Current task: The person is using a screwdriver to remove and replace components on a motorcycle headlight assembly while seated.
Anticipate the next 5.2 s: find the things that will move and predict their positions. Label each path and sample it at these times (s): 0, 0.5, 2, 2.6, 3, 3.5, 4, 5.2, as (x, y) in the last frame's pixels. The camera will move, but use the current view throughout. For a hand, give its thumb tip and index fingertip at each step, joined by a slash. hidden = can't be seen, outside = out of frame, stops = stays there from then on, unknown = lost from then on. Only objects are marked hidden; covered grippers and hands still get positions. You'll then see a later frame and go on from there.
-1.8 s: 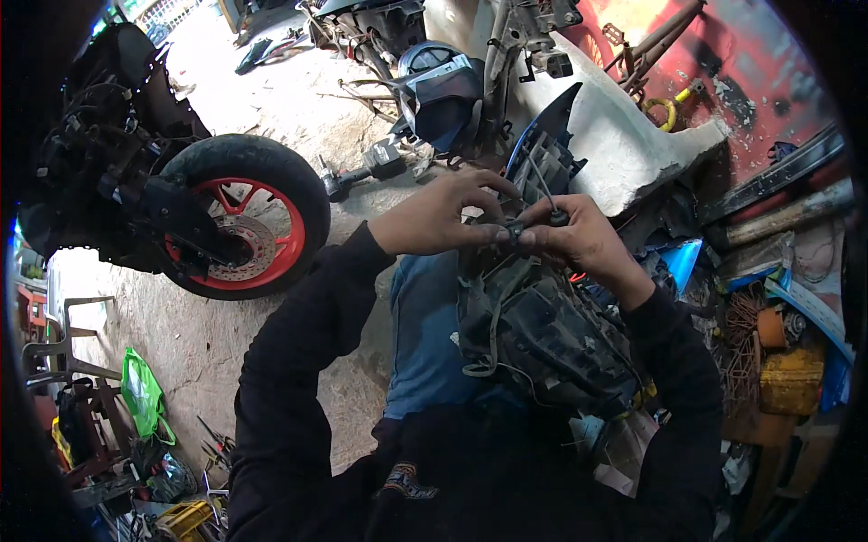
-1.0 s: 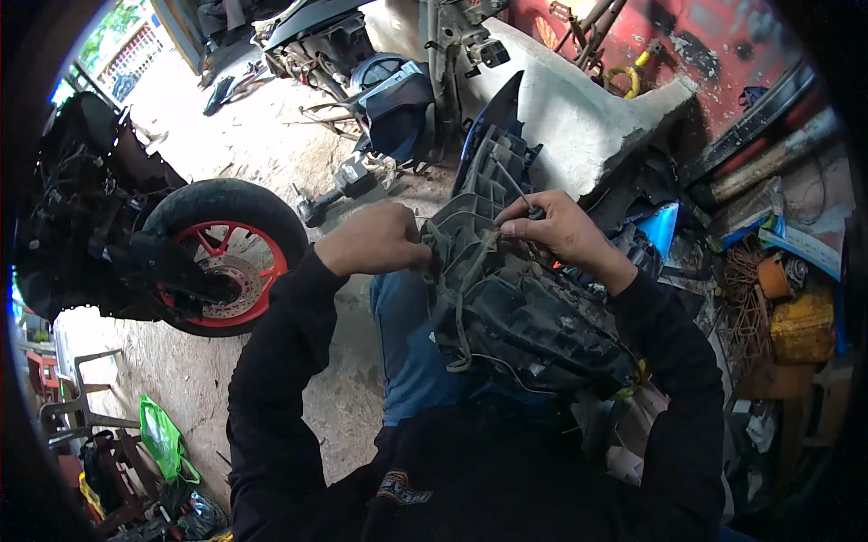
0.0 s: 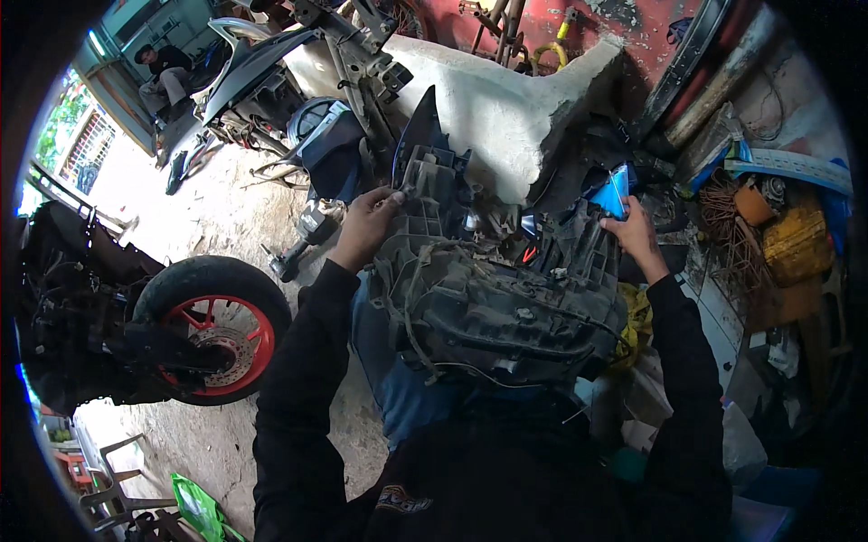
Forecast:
black and blue motorcycle headlight assembly: (488, 291) (495, 292) (491, 298) (474, 299) (463, 311) (462, 314) (460, 305) (514, 293)
green-handled screwdriver: hidden hidden (550, 81) (559, 92) (611, 171) (619, 180) (603, 181) (605, 220)
left hand: (397, 197)/(401, 200) (402, 203)/(399, 209) (450, 196)/(451, 174) (381, 198)/(357, 157) (359, 207)/(365, 207) (343, 210)/(347, 204) (346, 214)/(338, 200) (520, 302)/(560, 223)
right hand: (600, 220)/(616, 198) (605, 234)/(628, 209) (535, 87)/(541, 87) (550, 104)/(560, 100) (599, 179)/(613, 180) (602, 189)/(608, 195) (598, 198)/(604, 185) (605, 192)/(594, 181)

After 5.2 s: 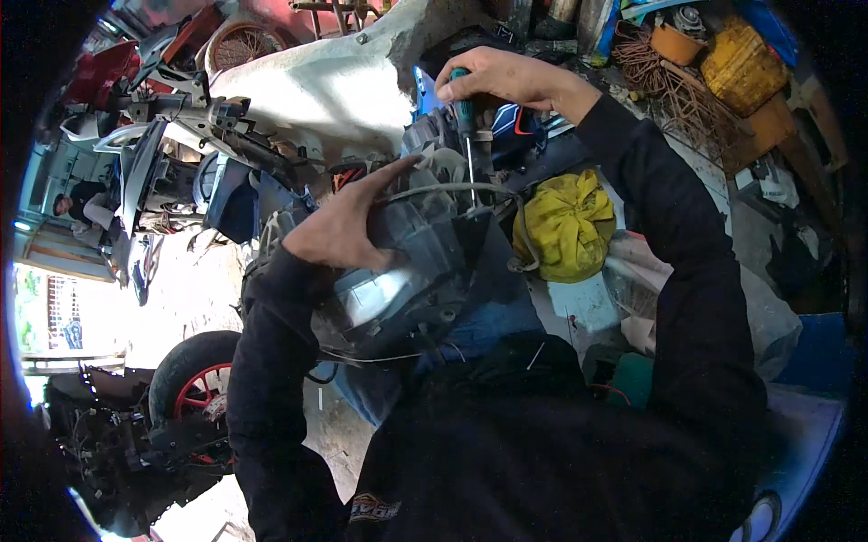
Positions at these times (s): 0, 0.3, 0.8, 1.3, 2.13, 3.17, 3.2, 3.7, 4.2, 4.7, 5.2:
black and blue motorcycle headlight assembly: (387, 257) (379, 246) (381, 258) (378, 263) (375, 263) (377, 263) (376, 263) (376, 264) (369, 276) stops
green-handled screwdriver: (465, 129) (458, 118) (460, 132) (470, 142) (483, 171) (476, 179) (474, 177) (477, 176) (474, 178) stops
left hand: (398, 263)/(414, 160) (383, 234)/(401, 145) (402, 252)/(420, 160) (408, 264)/(426, 164) (430, 291)/(440, 177) (440, 289)/(442, 183) (439, 286)/(439, 183) (438, 288)/(436, 185) (511, 320)/(509, 275) (515, 242)/(532, 238) (507, 238)/(528, 243)
right hand: (439, 102)/(437, 97) (430, 87)/(429, 89) (429, 101)/(427, 99) (435, 114)/(431, 109) (439, 106)/(446, 128) (433, 134)/(427, 130) (439, 130)/(430, 126) (461, 122)/(435, 120) (460, 130)/(438, 128) (451, 130)/(433, 127) (450, 125)/(429, 127)

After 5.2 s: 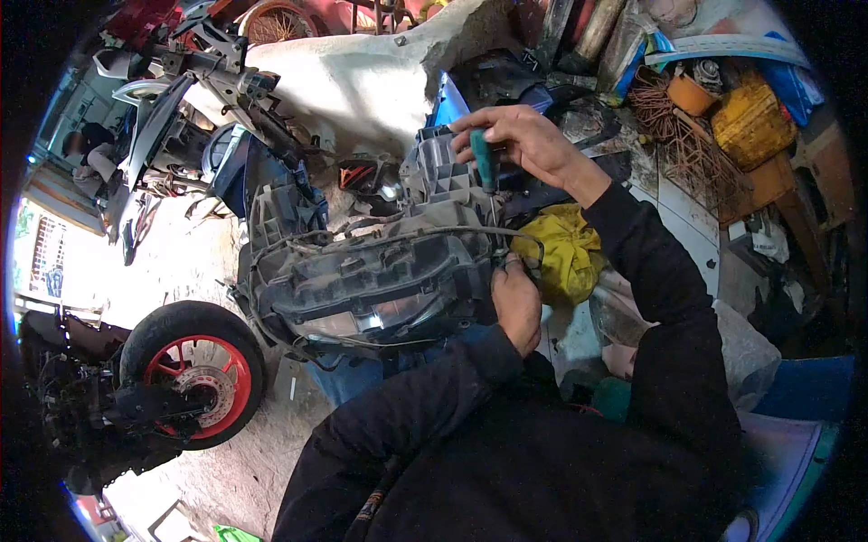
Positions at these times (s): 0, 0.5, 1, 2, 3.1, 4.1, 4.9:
green-handled screwdriver: (487, 184) (482, 188) (488, 181) hidden hidden hidden (480, 164)
small dark metal clip: (505, 262) (505, 260) (544, 275) (480, 204) (467, 196) (456, 178) (449, 179)
left hand: (509, 252)/(526, 260) (514, 253)/(531, 257) (548, 276)/(551, 284) (482, 218)/(475, 202) (467, 194)/(458, 206) (463, 192)/(466, 203) (452, 193)/(446, 190)
right hand: (479, 134)/(458, 133) (466, 151)/(452, 141) (475, 140)/(460, 130) (502, 228)/(501, 208) (503, 237)/(500, 221) (469, 181)/(475, 173) (460, 171)/(460, 158)

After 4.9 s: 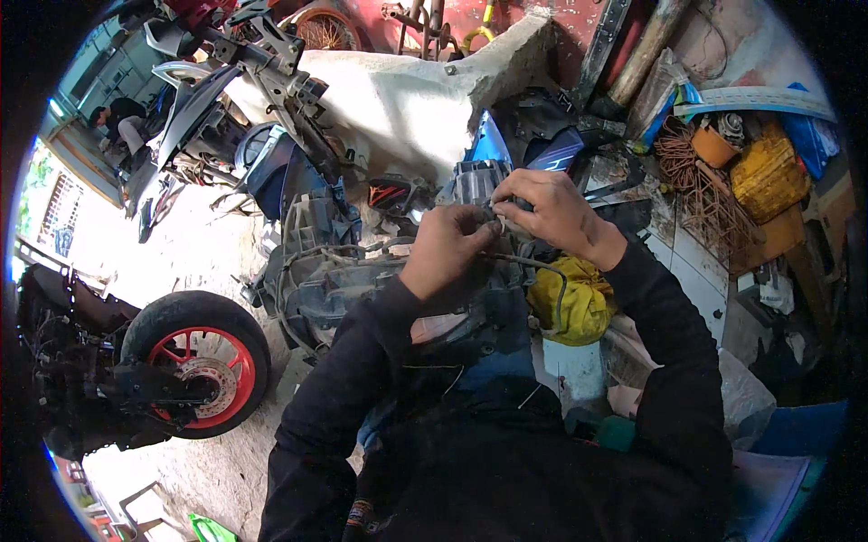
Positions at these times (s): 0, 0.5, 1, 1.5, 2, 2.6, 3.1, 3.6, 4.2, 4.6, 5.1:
green-handled screwdriver: (521, 205) (514, 201) (503, 188) (494, 166) (477, 146) (469, 147) (463, 148) (461, 155) (471, 161) (466, 170) (464, 175)
small dark metal clip: (490, 215) (481, 207) (469, 199) (457, 190) (440, 187) (439, 189) (432, 189) (408, 182) (406, 180) (400, 184) (398, 184)
left hand: (491, 229)/(484, 225) (480, 225)/(477, 214) (473, 211)/(465, 206) (459, 201)/(455, 207) (443, 199)/(444, 212) (444, 201)/(444, 213) (437, 198)/(440, 208) (413, 193)/(405, 203) (410, 195)/(404, 201) (404, 196)/(397, 202) (404, 198)/(396, 204)
right hand: (501, 209)/(503, 197) (489, 202)/(498, 197) (476, 192)/(484, 194) (472, 171)/(481, 175) (495, 118)/(500, 96) unknown

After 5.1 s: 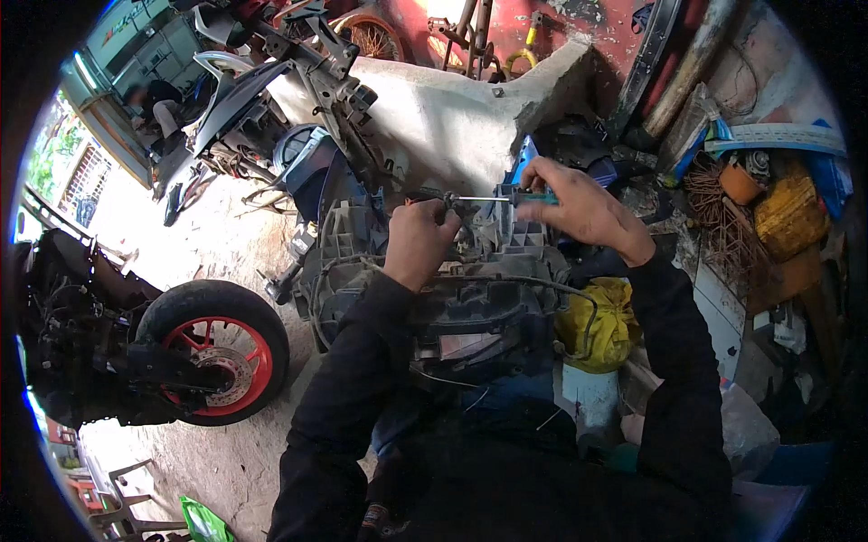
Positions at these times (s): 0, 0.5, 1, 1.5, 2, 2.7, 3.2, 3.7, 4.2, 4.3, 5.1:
black and blue motorcycle headlight assembly: (441, 291) (441, 291) (441, 291) (441, 291) (441, 291) (441, 291) (441, 294) (438, 299) (437, 309) (433, 309) (439, 299)
green-handled screwdriver: (514, 199) (520, 197) (518, 202) (516, 157) (498, 90) (491, 69) (545, 188) (555, 205) (566, 203) (566, 202) (556, 204)
small dark metal clip: (449, 201) (450, 199) (456, 187) (464, 137) hidden hidden (498, 92) stops
left hand: (454, 215)/(444, 220) (457, 213)/(447, 218) (459, 204)/(452, 197) (457, 148)/(451, 154) (477, 132)/(470, 131) (418, 181)/(415, 166) (362, 240)/(348, 212) (343, 258)/(336, 253) (340, 252)/(323, 227) (329, 244)/(319, 230) (337, 246)/(343, 243)
right hand: (529, 201)/(536, 192) (524, 199)/(541, 191) (516, 198)/(529, 222) (511, 171)/(523, 158) (488, 103)/(491, 97) (488, 81)/(493, 67) (536, 209)/(549, 186) (542, 232)/(554, 218) (551, 230)/(560, 211) (551, 229)/(561, 211) (546, 219)/(556, 206)

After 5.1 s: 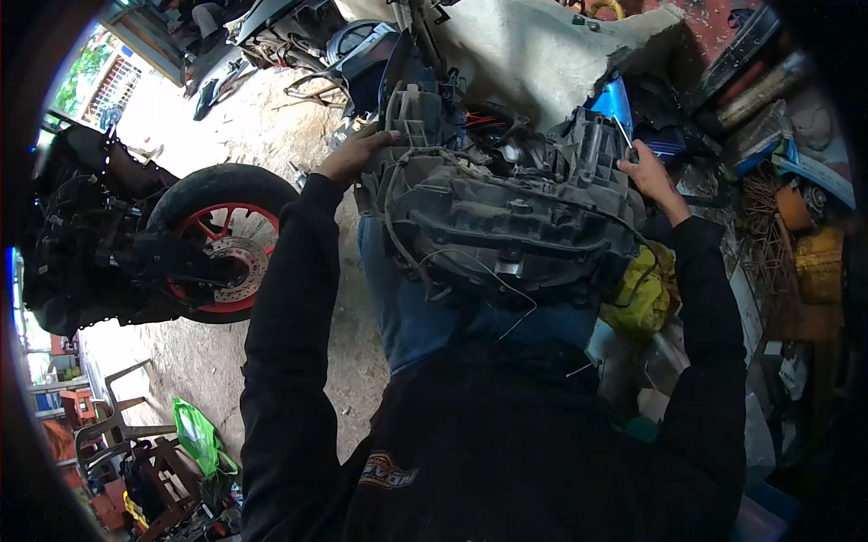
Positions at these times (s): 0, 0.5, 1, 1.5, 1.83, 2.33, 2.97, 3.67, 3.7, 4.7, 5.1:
black and blue motorcycle headlight assembly: (502, 210) (504, 216) (508, 230) (511, 223) (523, 225) (536, 216) (522, 214) (510, 226) (511, 226) (512, 211) (530, 197)
green-handled screwdriver: (631, 150) (636, 160) (637, 164) (587, 103) (605, 118) (634, 119) (600, 80) (564, 150) (550, 152) (515, 148) (537, 122)
left hand: (396, 134)/(401, 133) (390, 136)/(392, 124) (388, 167)/(381, 126) (387, 180)/(368, 120) (397, 193)/(370, 117) (368, 218)/(331, 131) (376, 179)/(343, 129) (374, 195)/(336, 152) (377, 192)/(341, 151) (351, 62)/(363, 58) (374, 73)/(374, 50)
right hand: (618, 162)/(629, 153) (626, 175)/(635, 163) (638, 180)/(641, 159) (604, 129)/(603, 110) (618, 146)/(605, 116) (650, 129)/(639, 111) (608, 103)/(613, 82) (590, 140)/(590, 133) (577, 150)/(573, 137) (521, 166)/(516, 148) (544, 141)/(534, 125)

